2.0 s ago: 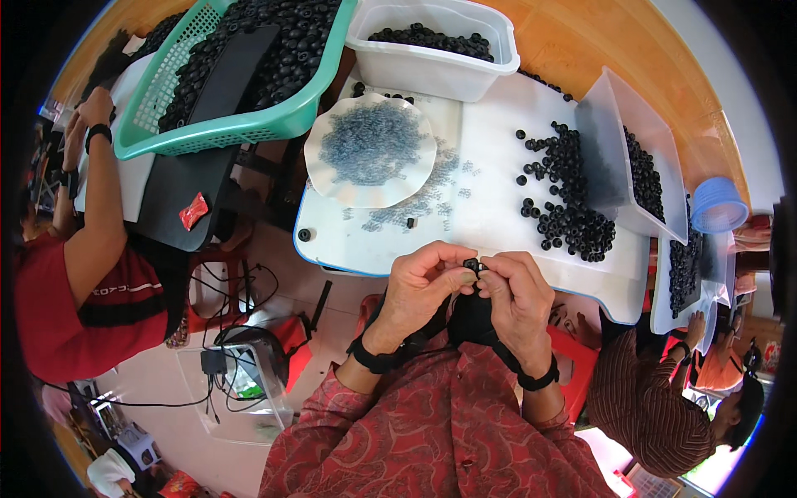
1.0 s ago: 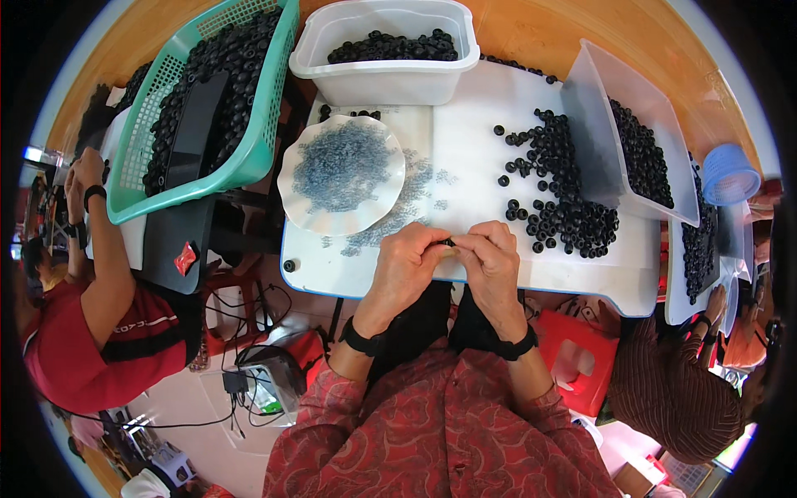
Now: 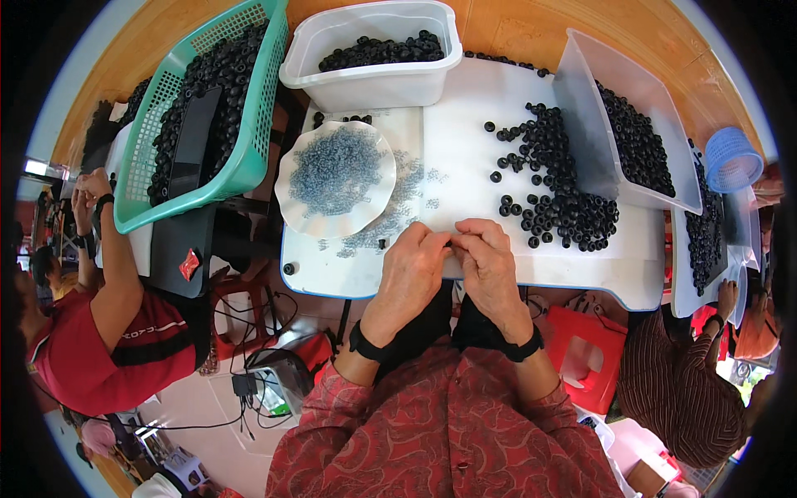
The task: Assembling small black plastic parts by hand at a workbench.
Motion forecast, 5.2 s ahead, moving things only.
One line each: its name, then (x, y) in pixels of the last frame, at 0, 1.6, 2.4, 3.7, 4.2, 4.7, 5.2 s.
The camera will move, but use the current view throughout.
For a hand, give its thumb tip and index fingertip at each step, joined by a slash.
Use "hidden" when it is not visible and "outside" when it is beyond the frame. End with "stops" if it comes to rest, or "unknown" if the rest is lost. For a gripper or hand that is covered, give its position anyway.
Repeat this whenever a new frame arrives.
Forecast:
black round plastic housing: (448, 244) hidden hidden (430, 245) (417, 256) (424, 258) (432, 260)
left hand: (442, 249)/(447, 236) (449, 259)/(449, 235) (453, 259)/(456, 245) (432, 255)/(434, 237) (409, 260)/(416, 243) (417, 266)/(422, 241) (424, 268)/(430, 244)
right hand: (468, 250)/(458, 239) (433, 249)/(422, 216) (445, 240)/(426, 219) (467, 254)/(464, 239) (456, 247)/(450, 234) (458, 244)/(457, 237) (453, 262)/(458, 245)

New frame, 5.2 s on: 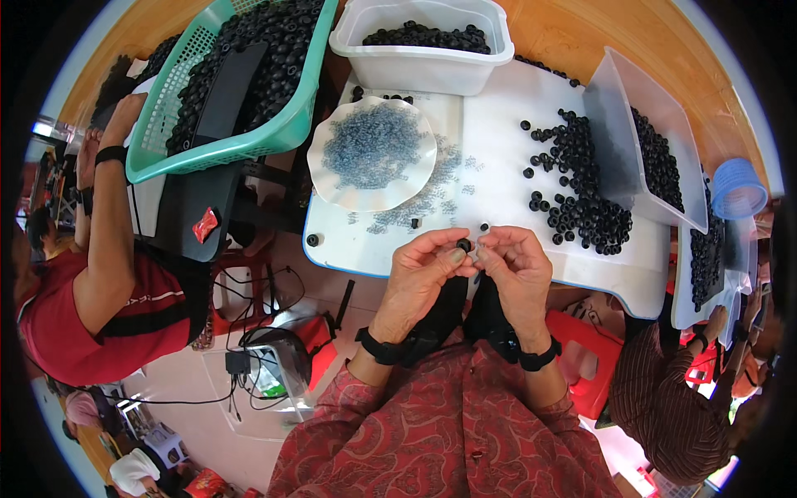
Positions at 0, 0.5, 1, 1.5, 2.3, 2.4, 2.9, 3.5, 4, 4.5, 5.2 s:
black round plastic housing: (464, 245) (444, 248) (439, 253) (440, 254) (441, 250) (440, 249) (440, 249) (440, 249) (441, 250) (431, 243) (443, 253)
left hand: (456, 252)/(463, 229) (439, 253)/(445, 234) stops
right hand: (484, 249)/(491, 234) (464, 228)/(467, 217) (469, 216)/(468, 206) (478, 197)/(479, 192) (487, 205)/(488, 194) (486, 208)/(487, 195) (485, 210)/(486, 195) (483, 195)/(481, 189) (483, 184)/(483, 181) (462, 240)/(464, 236) (457, 256)/(460, 252)

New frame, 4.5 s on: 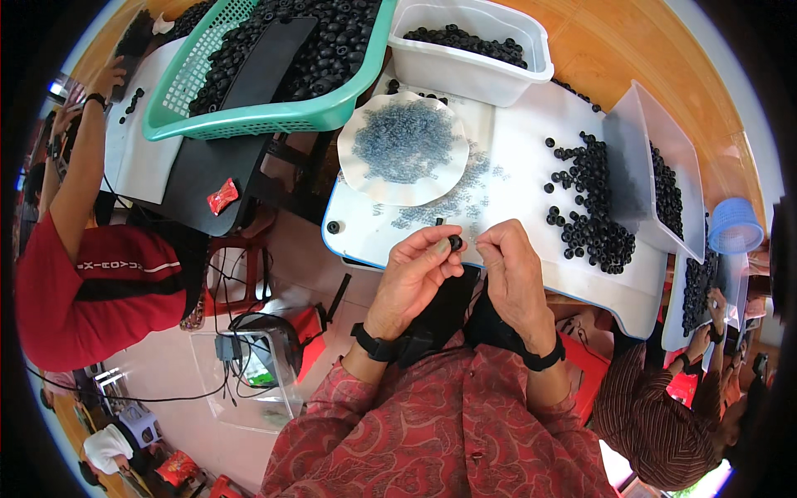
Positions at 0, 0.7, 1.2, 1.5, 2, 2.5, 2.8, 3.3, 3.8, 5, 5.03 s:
black round plastic housing: (455, 243) (465, 254) (471, 260) (471, 260) (479, 264) (471, 259) (468, 254) (482, 253) (491, 257) stops
small black plastic insert: (504, 234) (504, 234) (504, 234) (504, 234) (504, 234) (504, 234) (501, 235) (515, 249) (521, 255) (508, 259) (508, 259)
left hand: (441, 242)/(455, 227) (454, 254)/(466, 240) (461, 259)/(474, 246) (459, 257)/(476, 246) (467, 262)/(483, 251) (458, 260)/(476, 244) (457, 257)/(475, 240) (470, 253)/(486, 240) (478, 256)/(494, 243) stops
right hand: (485, 244)/(489, 240) (479, 259)/(483, 255) (482, 262)/(490, 258) (489, 263)/(492, 261) (487, 267)/(495, 268) (512, 245)/(516, 233) (507, 242)/(508, 229) (521, 252)/(515, 241) (522, 261)/(519, 240) (510, 267)/(518, 252) (510, 267)/(518, 252)

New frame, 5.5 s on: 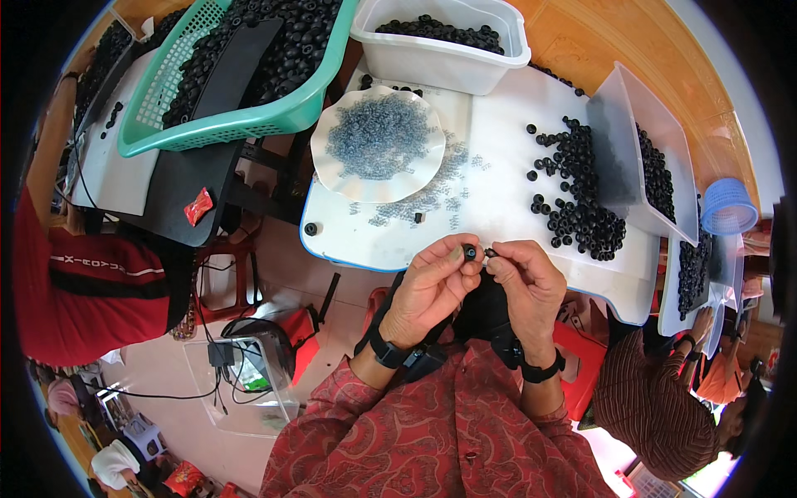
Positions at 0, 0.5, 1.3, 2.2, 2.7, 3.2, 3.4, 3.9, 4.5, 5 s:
black round plastic housing: (470, 251) (473, 253) (476, 255) (477, 256) (473, 261) (472, 264) (473, 268) (472, 265) (472, 251) (487, 216)
left hand: (455, 250)/(473, 239) (458, 252)/(476, 239) (462, 252)/(478, 239) (465, 255)/(479, 240) (460, 257)/(472, 244) (462, 265)/(473, 248) (464, 270)/(475, 254) (464, 269)/(473, 250) (466, 257)/(474, 242) (478, 214)/(483, 207)
right hand: (493, 263)/(496, 248) (490, 260)/(491, 250) (490, 260)/(492, 249) (491, 260)/(493, 250) (486, 265)/(486, 256) (486, 269)/(487, 260) (485, 272)/(487, 265) (484, 270)/(491, 259) (483, 259)/(484, 250) (489, 223)/(492, 217)

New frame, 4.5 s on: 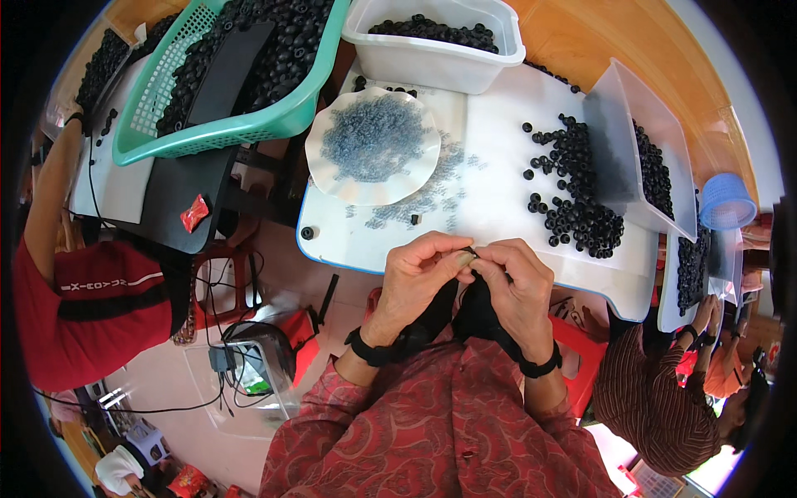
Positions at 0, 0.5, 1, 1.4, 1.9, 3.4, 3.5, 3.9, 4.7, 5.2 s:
black round plastic housing: (470, 253) (484, 216) hidden hidden hidden hidden hidden hidden hidden hidden
left hand: (464, 258)/(472, 243) (475, 214)/(481, 207) (479, 219)/(487, 213) (479, 231)/(487, 219) (489, 243)/(498, 228) (480, 238)/(489, 218) (480, 239)/(489, 219) (478, 237)/(482, 224) (482, 224)/(493, 203) (476, 219)/(490, 197)
right hand: (481, 260)/(482, 252) (487, 223)/(489, 218) (490, 226)/(490, 223) (504, 217)/(504, 204) (497, 219)/(464, 202) (473, 214)/(467, 192) (472, 215)/(466, 193) (493, 207)/(465, 212) (497, 216)/(501, 202) (486, 216)/(490, 203)

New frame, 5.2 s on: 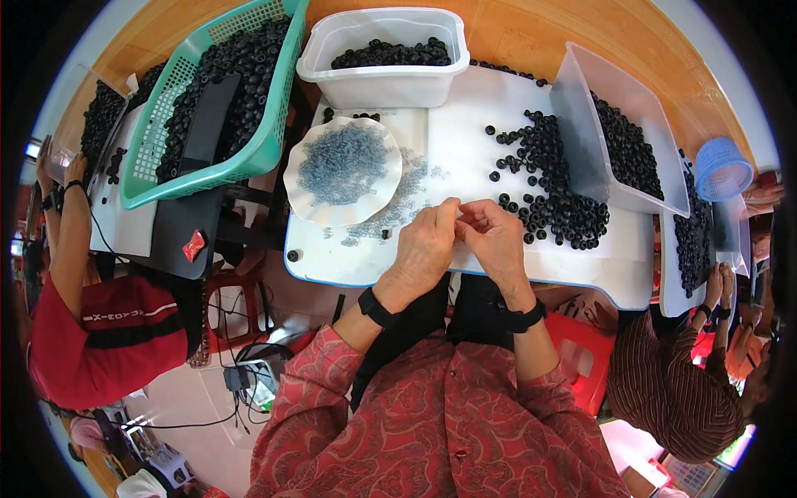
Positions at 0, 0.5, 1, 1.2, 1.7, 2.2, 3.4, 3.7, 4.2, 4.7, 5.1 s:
black round plastic housing: hidden hidden hidden (454, 222) (455, 223) (456, 223) (431, 214) (423, 221) (426, 247) (426, 253) (425, 254)
left hand: (448, 226)/(456, 204) (448, 230)/(454, 210) (450, 228)/(460, 208) (448, 229)/(458, 207) (452, 229)/(461, 207) (450, 229)/(458, 211) (424, 221)/(431, 203) (414, 220)/(422, 207) (416, 245)/(427, 234) (419, 251)/(428, 242) (418, 252)/(428, 241)
right hand: (458, 222)/(461, 209) (457, 217)/(460, 218) (459, 216)/(463, 219) (463, 216)/(464, 218) (460, 219)/(461, 219) (466, 229)/(464, 214) (458, 229)/(458, 222) (461, 226)/(461, 222) (462, 227)/(465, 223) (469, 218)/(469, 211) (461, 184)/(456, 175)

